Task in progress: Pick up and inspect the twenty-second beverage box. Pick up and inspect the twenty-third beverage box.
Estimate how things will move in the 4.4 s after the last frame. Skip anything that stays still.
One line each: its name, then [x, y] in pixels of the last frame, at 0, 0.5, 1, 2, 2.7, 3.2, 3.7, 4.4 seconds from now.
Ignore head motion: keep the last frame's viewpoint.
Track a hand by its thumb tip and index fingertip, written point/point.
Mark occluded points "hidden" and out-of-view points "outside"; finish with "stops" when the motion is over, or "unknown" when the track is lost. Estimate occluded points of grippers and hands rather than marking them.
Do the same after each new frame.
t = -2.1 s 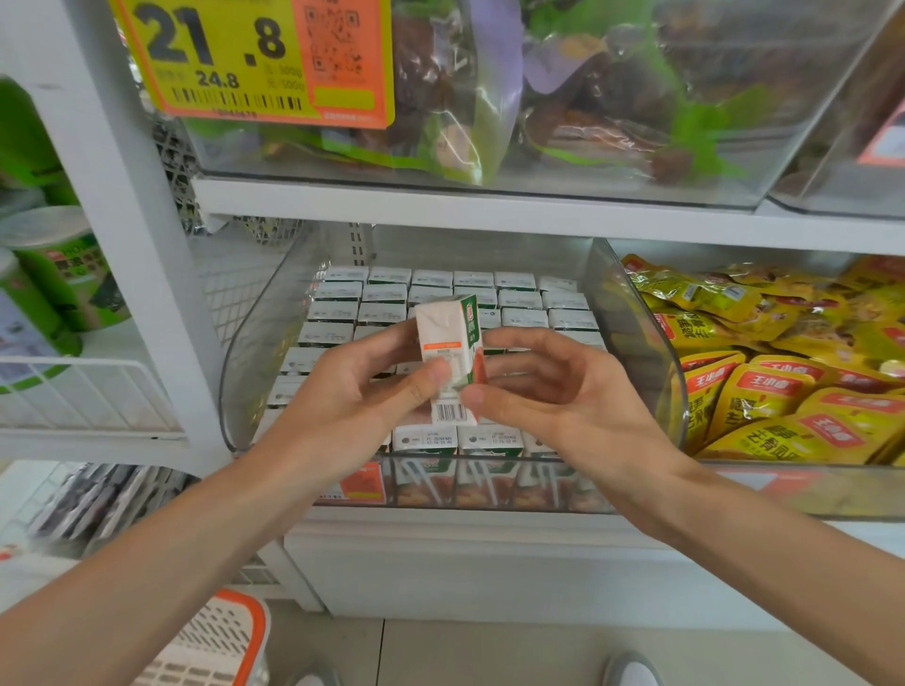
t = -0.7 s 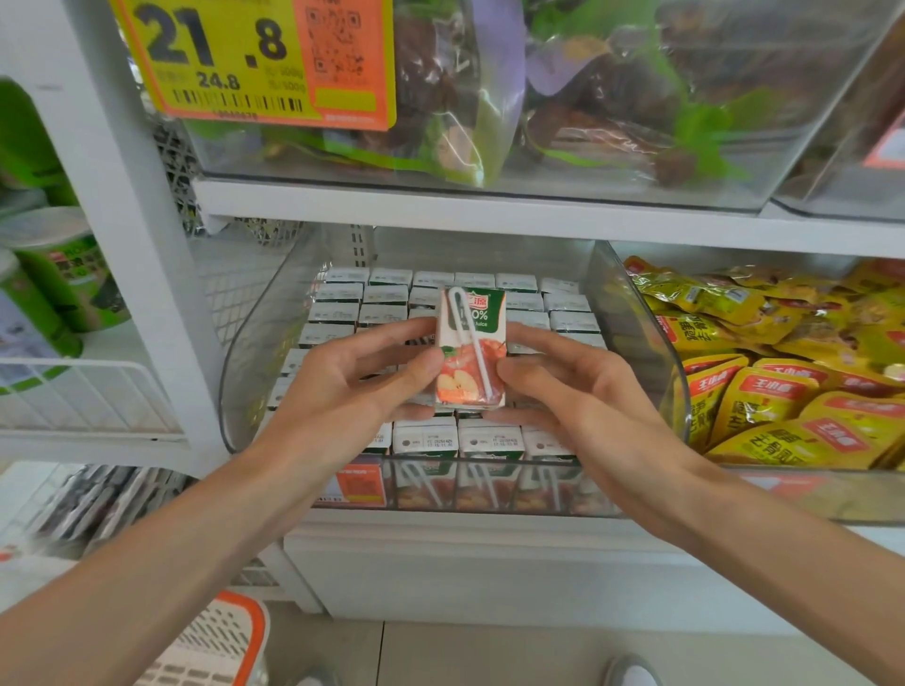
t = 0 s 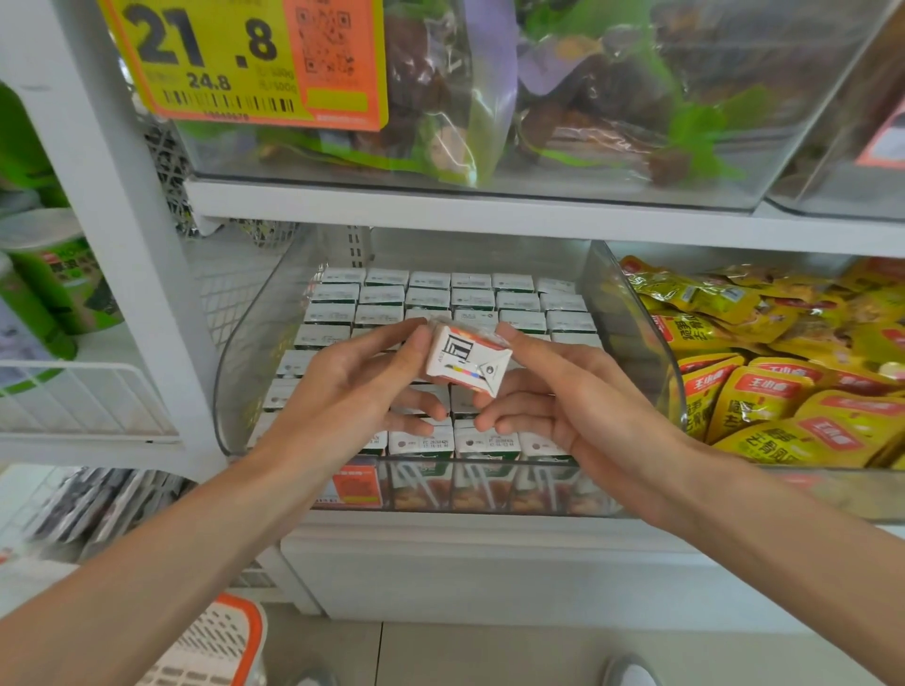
apple juice carton with straw: [468, 358] [473, 361] [469, 354] [477, 351] [468, 357] [460, 350] [449, 307] [430, 330]
left hand: [426, 332]/[437, 319] [452, 406]/[450, 340] [443, 361]/[455, 314] [437, 355]/[453, 303] [428, 337]/[443, 282] [453, 390]/[443, 308] [377, 389]/[384, 333] [360, 383]/[386, 364]
right hand: [501, 328]/[471, 364] [479, 406]/[481, 349] [501, 351]/[491, 321] [490, 387]/[489, 328] [488, 342]/[464, 336] [473, 360]/[487, 297] [441, 329]/[457, 272] [427, 346]/[413, 313]

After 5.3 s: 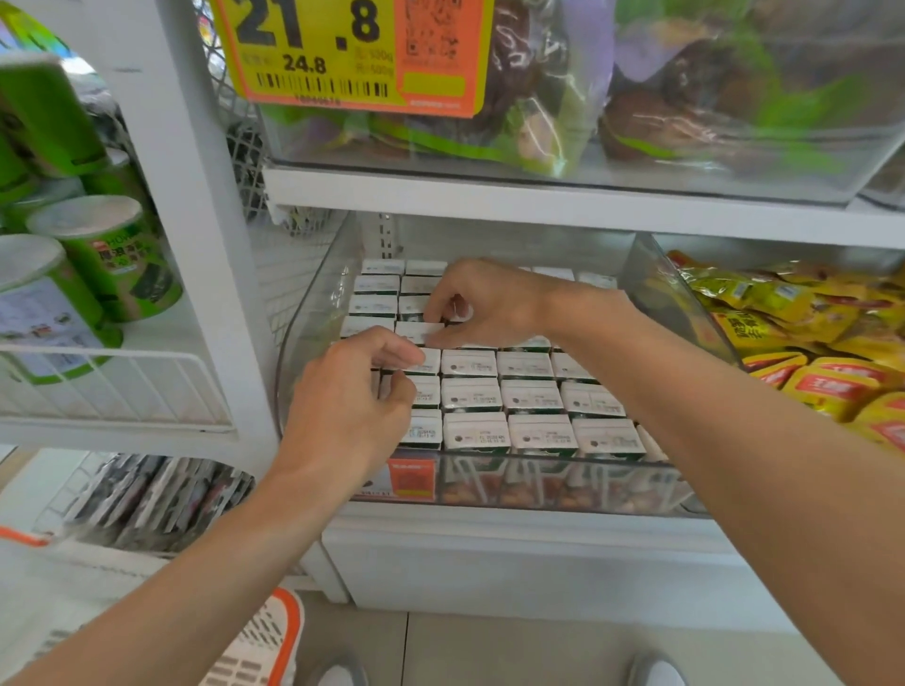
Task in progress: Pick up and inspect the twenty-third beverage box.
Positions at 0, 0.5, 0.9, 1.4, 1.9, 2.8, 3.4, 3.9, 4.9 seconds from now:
juice carton with yellow fruit picture: [419, 332] [427, 303] [540, 341] [571, 369] [569, 357] [551, 357] [552, 358] [549, 352] [563, 346]
left hand: [396, 376]/[424, 358] [410, 346]/[385, 266] [512, 362]/[519, 317] [503, 370]/[522, 317] [519, 354]/[540, 339] [500, 365]/[496, 334] [504, 358]/[509, 314] [493, 360]/[498, 309] [507, 347]/[514, 322]
right hand: [427, 341]/[430, 326] [448, 303]/[445, 274] [557, 378]/[554, 304] [581, 370]/[580, 354] [577, 366]/[565, 374] [548, 390]/[552, 359] [552, 386]/[542, 351] [557, 376]/[552, 348] [583, 337]/[554, 340]

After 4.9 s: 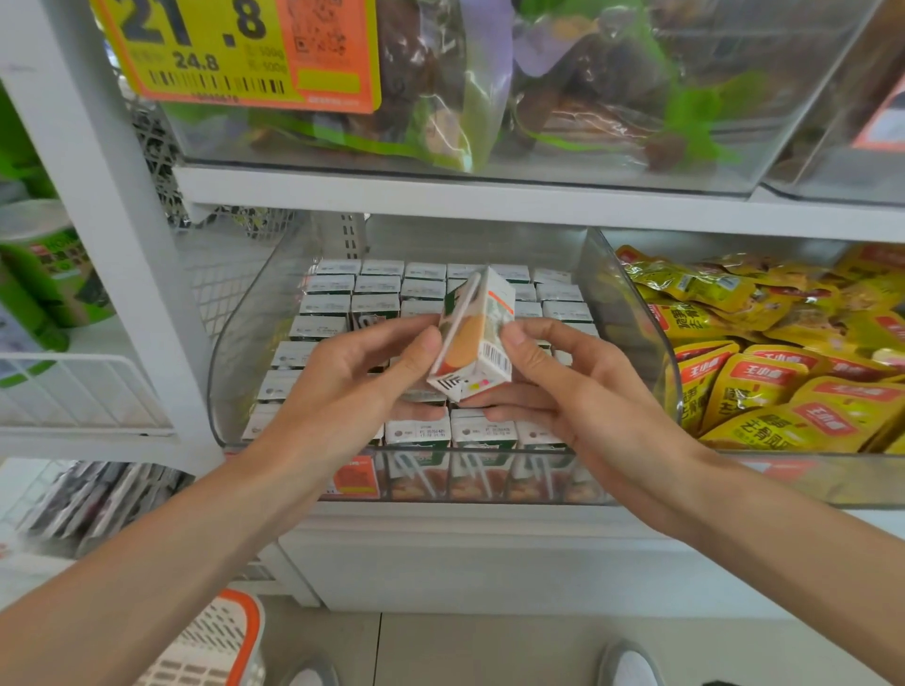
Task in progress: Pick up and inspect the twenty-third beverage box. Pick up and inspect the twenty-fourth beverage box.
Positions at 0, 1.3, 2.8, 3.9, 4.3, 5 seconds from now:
juice carton with yellow fruit picture: [472, 337] [475, 345] [423, 332] [368, 332] stops
apple juice carton with straw: [317, 327] [317, 327] [317, 327] [317, 327] [307, 325] [335, 288]
left hand: [435, 341]/[450, 317] [464, 384]/[455, 307] [407, 372]/[392, 308] [319, 373]/[335, 344] [326, 377]/[342, 353] [320, 360]/[295, 299]
right hand: [509, 328]/[491, 334] [485, 370]/[490, 302] [424, 358]/[431, 298] [359, 329]/[364, 319] [317, 331]/[325, 307] [356, 277]/[361, 250]

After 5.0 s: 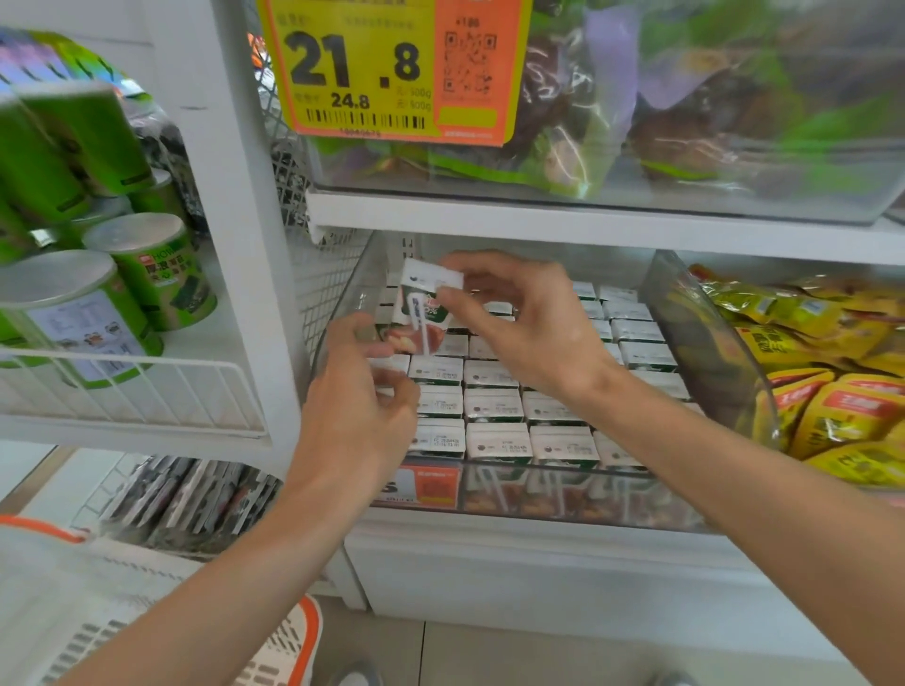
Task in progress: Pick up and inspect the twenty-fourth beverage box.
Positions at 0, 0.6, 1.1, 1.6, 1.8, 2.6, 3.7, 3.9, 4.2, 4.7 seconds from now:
apple juice carton with straw: [426, 304] [541, 370] [554, 372] [558, 380] [553, 377] [548, 392] [552, 366] [556, 363] [550, 365] [548, 373]
left hand: [403, 372]/[383, 313] [539, 373]/[542, 349] [518, 362]/[540, 350] [552, 378]/[557, 345] [538, 359]/[552, 339] [518, 368]/[547, 349] [520, 354]/[513, 346] [510, 352]/[513, 343] [537, 370]/[517, 322] [534, 364]/[546, 342]
right hand: [444, 294]/[445, 267] [570, 378]/[562, 350] [583, 379]/[577, 356] [556, 406]/[555, 373] [561, 406]/[565, 352] [577, 396]/[562, 398] [586, 368]/[571, 362] [583, 371]/[568, 358] [579, 374]/[569, 362] [563, 381]/[555, 361]

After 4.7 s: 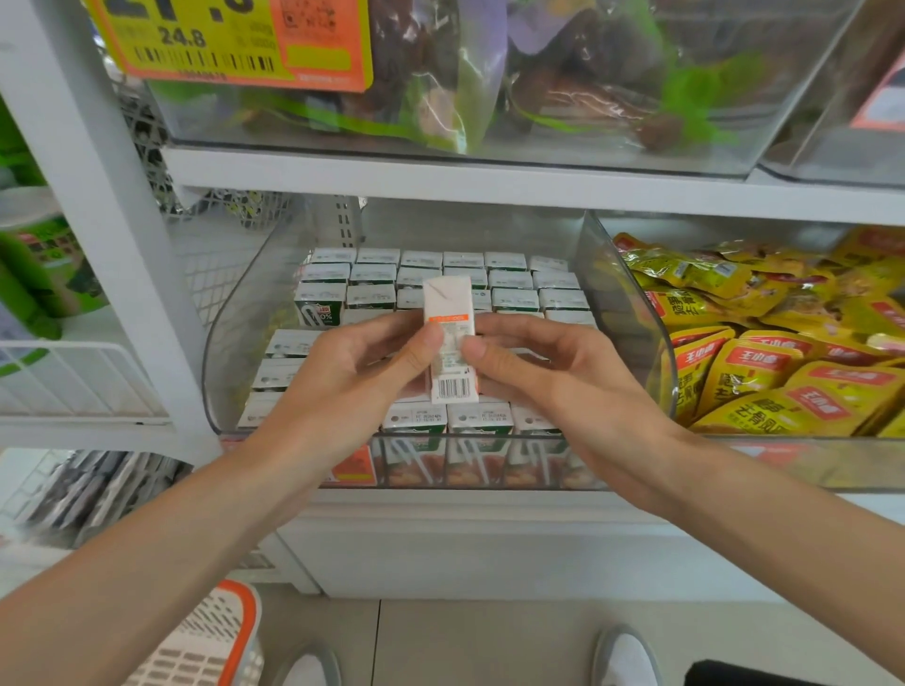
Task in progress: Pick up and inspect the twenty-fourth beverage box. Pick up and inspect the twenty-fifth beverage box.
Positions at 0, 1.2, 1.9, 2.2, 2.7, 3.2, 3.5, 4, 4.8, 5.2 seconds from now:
apple juice carton with straw: [451, 339] [457, 332] [453, 325] [461, 332] [461, 328] [469, 333] [441, 326] [395, 304] [277, 274] [289, 314]
left hand: [436, 330]/[455, 309] [436, 337]/[436, 293] [427, 320]/[435, 306] [453, 380]/[448, 312] [421, 310]/[433, 259] [418, 312]/[453, 281] [439, 364]/[436, 295] [383, 370]/[366, 305] [344, 387]/[341, 356] [408, 434]/[391, 427]
right hand: [468, 347]/[469, 329] [482, 352]/[480, 316] [486, 332]/[478, 310] [479, 377]/[482, 319] [486, 319]/[491, 290] [492, 314]/[473, 312] [470, 355]/[475, 287] [418, 325]/[421, 270] [303, 262]/[310, 225] [323, 318]/[321, 302]

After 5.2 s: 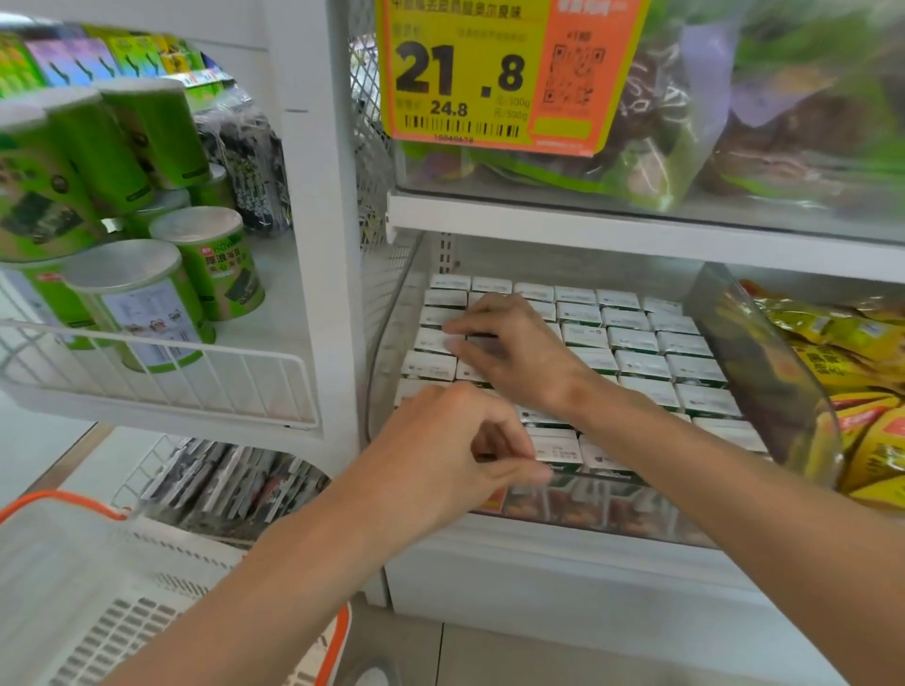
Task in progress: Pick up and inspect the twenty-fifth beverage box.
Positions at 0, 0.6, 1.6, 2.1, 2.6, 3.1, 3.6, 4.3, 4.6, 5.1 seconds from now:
apple juice carton with straw: [436, 341] [421, 395] stops
white and green juice carton: [441, 317] [441, 317] [441, 317] [441, 317] [441, 317] [441, 317] [441, 317] [441, 317] [423, 362] [464, 334]
clear plastic bin of juice cartons: [580, 409] [576, 404] [572, 430] [582, 464] [580, 455] [577, 466] [581, 469] [572, 468] stops
left hand: [557, 471]/[535, 461] [551, 503]/[545, 474] [531, 530]/[530, 526] [555, 603]/[539, 596] [549, 583]/[533, 574] [543, 605]/[525, 593] [558, 631]/[537, 573] [404, 348]/[415, 351] [387, 348]/[397, 352] [408, 346]/[435, 308]
right hand: [452, 345]/[446, 327] [626, 498]/[632, 485] [633, 529]/[635, 532] [666, 603]/[670, 606] [664, 583]/[674, 592] [657, 605]/[659, 609] [652, 626]/[658, 595] [428, 365]/[430, 342] [429, 377]/[436, 353] [494, 350]/[499, 318]

